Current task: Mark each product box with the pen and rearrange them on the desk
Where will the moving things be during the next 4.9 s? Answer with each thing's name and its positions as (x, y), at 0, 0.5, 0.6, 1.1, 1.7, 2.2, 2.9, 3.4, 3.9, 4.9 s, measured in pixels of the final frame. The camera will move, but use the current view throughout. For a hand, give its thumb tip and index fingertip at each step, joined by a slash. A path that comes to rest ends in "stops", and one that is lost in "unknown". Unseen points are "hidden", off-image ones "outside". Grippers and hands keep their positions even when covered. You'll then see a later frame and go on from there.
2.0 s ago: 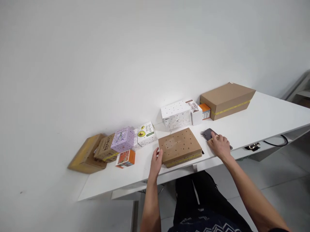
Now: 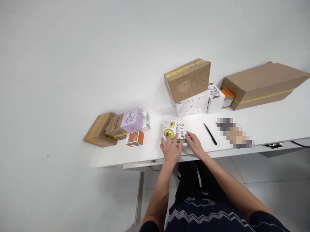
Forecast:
white Super Meal avocado box: (174, 131) (181, 134) (183, 134) (190, 130) (187, 132) (193, 135) (199, 136) (199, 136) (198, 136) (195, 137)
black pen: (210, 134) (210, 134) (210, 134) (211, 132) (217, 134) (216, 135) (217, 136) (217, 136) (217, 136) (198, 122)
left hand: (179, 140)/(175, 133) (172, 140)/(168, 135) (175, 140)/(169, 133) (188, 143)/(178, 131) (188, 145)/(182, 132) (207, 154)/(208, 144) (189, 139)/(184, 132) (190, 139)/(182, 132) (189, 140)/(189, 133) (199, 136)/(200, 134)
right hand: (186, 135)/(185, 132) (193, 140)/(190, 135) (195, 140)/(191, 137) (208, 134)/(209, 131) (216, 132)/(212, 127) (217, 138)/(211, 132) (212, 135)/(211, 136) (212, 135)/(211, 134) (212, 135)/(211, 134) (193, 117)/(192, 120)

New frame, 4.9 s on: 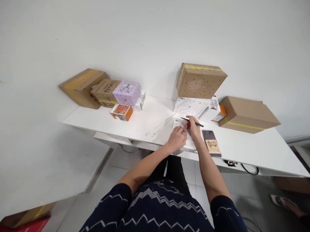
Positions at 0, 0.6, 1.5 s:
right hand: (190, 117)/(187, 118) (185, 121)/(185, 123) (188, 120)/(188, 122)

